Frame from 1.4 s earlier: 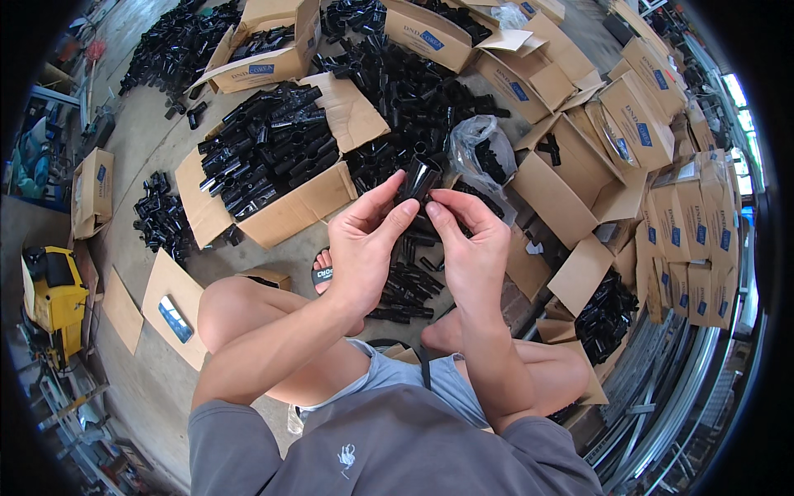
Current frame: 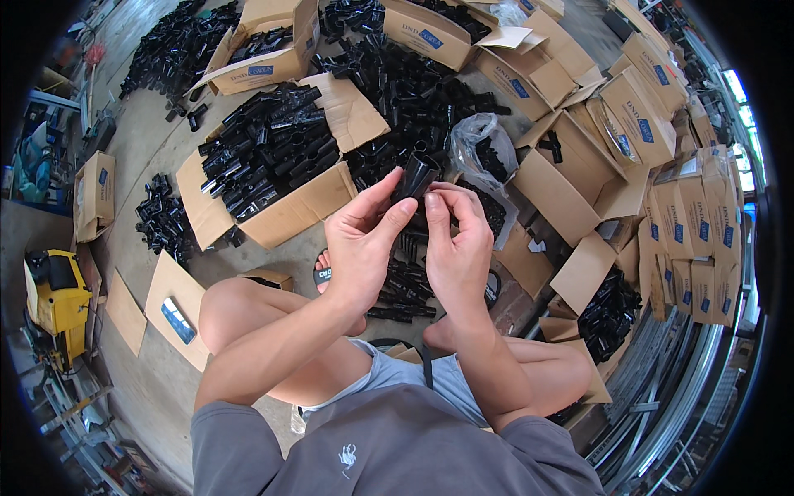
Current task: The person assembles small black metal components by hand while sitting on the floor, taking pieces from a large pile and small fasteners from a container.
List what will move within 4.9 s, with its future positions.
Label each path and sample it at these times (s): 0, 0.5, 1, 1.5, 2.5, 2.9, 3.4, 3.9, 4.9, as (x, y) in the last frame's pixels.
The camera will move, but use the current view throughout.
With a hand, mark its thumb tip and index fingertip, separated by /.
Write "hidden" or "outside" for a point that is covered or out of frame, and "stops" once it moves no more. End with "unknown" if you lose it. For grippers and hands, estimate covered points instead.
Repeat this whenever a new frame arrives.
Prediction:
black metal multi-way pipe joint: (417, 179) (418, 181) (417, 181) (421, 181) (455, 212) (458, 213) (428, 210) (411, 218) (413, 219)
left hand: (411, 205)/(400, 171) (414, 206)/(403, 172) (411, 204)/(399, 171) (414, 205)/(405, 172) (447, 263)/(450, 236) (452, 264)/(456, 237) (419, 248)/(417, 223) (369, 249)/(379, 225) (387, 238)/(394, 198)
right hand: (428, 199)/(434, 196) (430, 204)/(434, 196) (429, 202)/(432, 197) (435, 201)/(435, 195) (506, 188)/(471, 212) (523, 195)/(470, 217) (511, 180)/(467, 193) (458, 213)/(463, 211) (437, 216)/(436, 207)

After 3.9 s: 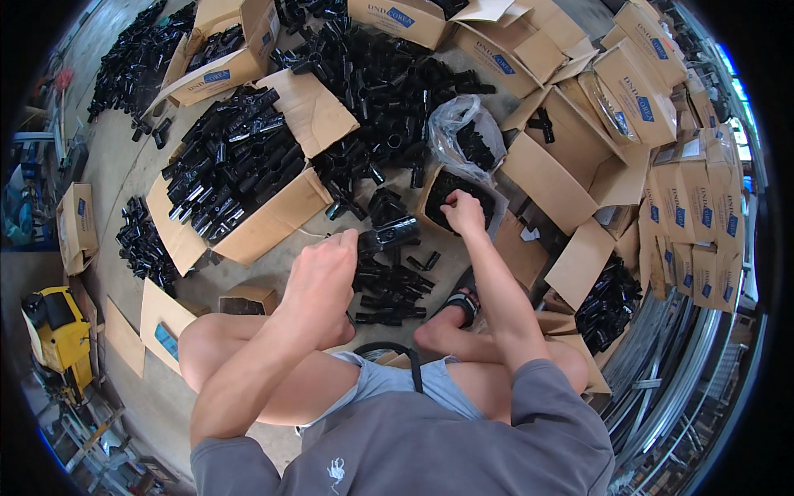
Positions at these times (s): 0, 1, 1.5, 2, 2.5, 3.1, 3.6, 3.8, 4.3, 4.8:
black metal multi-way pipe joint: (385, 236) (384, 245) (374, 247) (382, 238) (378, 202) (353, 227) (363, 242) (363, 243) (347, 232) (354, 236)
small black fastener: hidden hidden hidden hidden hidden hidden hidden hidden (432, 246) (396, 258)
left hand: (341, 274)/(348, 249) (358, 262)/(360, 220) (360, 266)/(362, 226) (363, 266)/(354, 235) (362, 237)/(373, 222) (338, 270)/(367, 243) (348, 294)/(378, 251) (355, 291)/(377, 257) (356, 281)/(357, 244) (367, 283)/(351, 255)
right hand: (444, 207)/(450, 203) (409, 244)/(407, 233) (382, 253)/(375, 245) (416, 225)/(410, 216) (464, 226)/(465, 223) (462, 230)/(465, 225) (466, 211)/(469, 217) (468, 207)/(467, 210) (427, 257)/(432, 231) (402, 263)/(405, 251)

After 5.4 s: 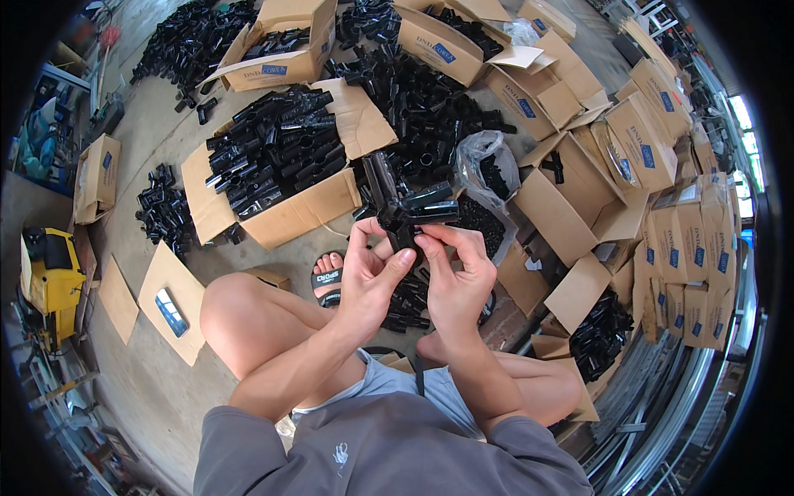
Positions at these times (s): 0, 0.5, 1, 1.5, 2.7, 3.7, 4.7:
black metal multi-way pipe joint: (399, 208) (402, 210) (402, 211) (407, 213) (404, 213) (397, 209) (406, 240)
left hand: (410, 253)/(388, 229) (410, 252)/(387, 229) (410, 252)/(386, 230) (413, 255)/(389, 232) (412, 253)/(390, 230) (400, 262)/(382, 237) (401, 276)/(390, 261)
right hand: (422, 236)/(427, 228) (421, 237)/(425, 228) (419, 239)/(425, 229) (423, 240)/(427, 232) (423, 241)/(425, 228) (421, 246)/(423, 233) (434, 248)/(420, 262)

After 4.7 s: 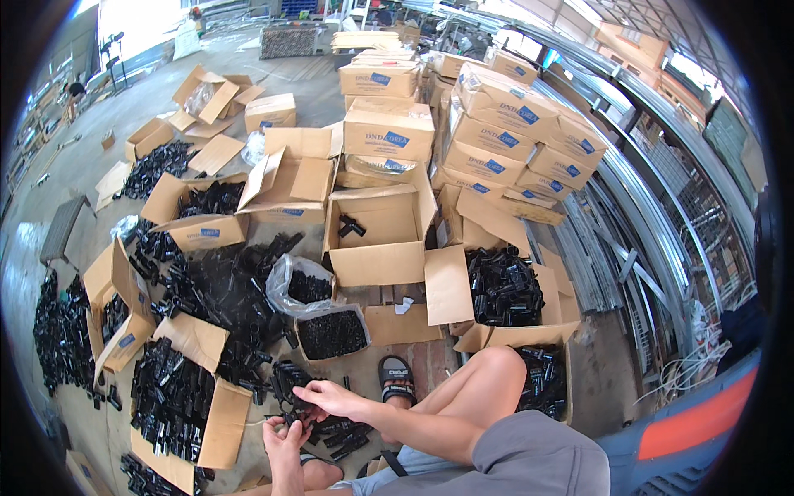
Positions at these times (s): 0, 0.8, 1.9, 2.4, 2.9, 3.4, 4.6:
black metal multi-way pipe joint: (292, 392) (340, 236) (367, 234) stops
black metal elbow clamp piece: (346, 383) (346, 383) (346, 383) (345, 384) (362, 377) (321, 370) (303, 397)
black metal joint clamp piece: hidden hidden hidden hidden (318, 386) (318, 389) (279, 403)
left hand: (297, 422)/(283, 419) (296, 416)/(290, 413) (318, 427)/(311, 419) (326, 401)/(315, 392) (327, 392)/(327, 384) (313, 378)/(317, 372) (293, 413)/(300, 403)
right hand: (295, 388)/(303, 401) (359, 254)/(348, 271) (364, 413)/(362, 407) (344, 384)/(355, 378) (366, 378)/(375, 373) (324, 371)/(324, 361) (300, 397)/(302, 387)

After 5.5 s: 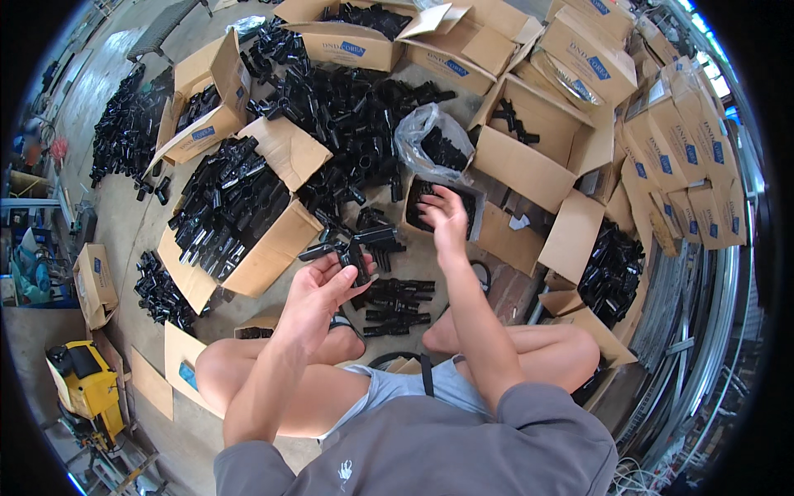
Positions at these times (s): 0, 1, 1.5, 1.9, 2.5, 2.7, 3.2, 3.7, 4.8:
black metal elbow clamp piece: (365, 242) (354, 239) (353, 219) (351, 228) (347, 243) (360, 248) (366, 235) (353, 232) (345, 225)
black metal joint clamp piece: (329, 248) (325, 240) (311, 244) (312, 248) (332, 249) (350, 254) (355, 243) (331, 241) (312, 241)
left hand: (356, 268)/(362, 254) (349, 259)/(356, 245) (341, 256)/(346, 238) (345, 264)/(343, 239) (346, 265)/(340, 254) (348, 261)/(349, 246) (345, 248)/(355, 235) (340, 245)/(347, 235) (338, 244)/(337, 232)
right hand: (428, 211)/(432, 191) (422, 197)/(420, 195) (362, 237)/(365, 230) (358, 243)/(361, 235) (354, 249)/(353, 242) (366, 245)/(360, 245) (392, 218)/(391, 218) (452, 229)/(456, 223) (402, 212)/(402, 204)

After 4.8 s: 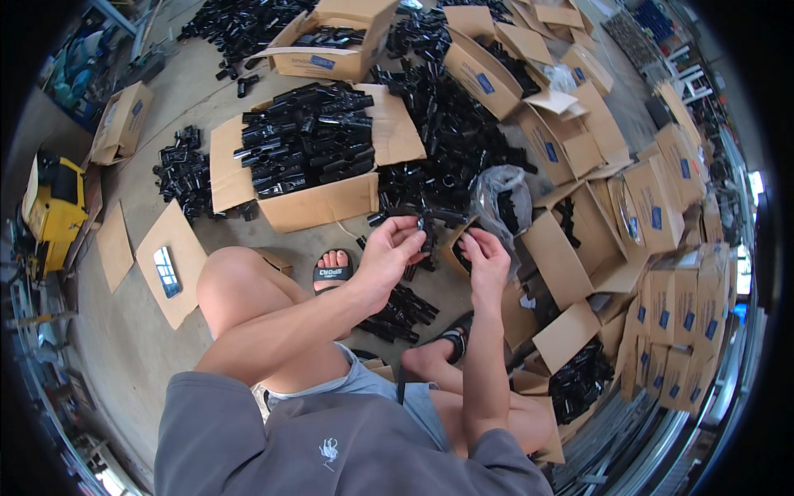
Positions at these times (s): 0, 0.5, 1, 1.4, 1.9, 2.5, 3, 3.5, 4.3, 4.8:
black metal elbow clamp piece: (434, 221) (438, 215) (432, 215) (434, 218) (431, 218) (439, 223) (437, 224) (439, 227) (456, 235) (413, 206)
black metal joint clamp piece: (398, 216) (405, 207) (399, 208) (401, 212) (398, 212) (404, 213) (403, 214) (406, 215) (424, 213) (408, 207)
left hand: (424, 232)/(421, 222) (421, 233)/(418, 219) (413, 233)/(408, 219) (416, 237)/(410, 223) (414, 237)/(408, 222) (419, 239)/(413, 225) (420, 239)/(414, 225) (421, 242)/(416, 228) (421, 215)/(430, 207) (422, 220)/(422, 187)
right hand: (468, 238)/(470, 233) (438, 230)/(444, 221) (428, 228)/(432, 221) (431, 227)/(432, 227) (427, 230)/(430, 226) (433, 235)/(438, 231) (432, 234)/(435, 230) (434, 235)/(436, 233) (486, 247)/(482, 233) (435, 270)/(439, 272)

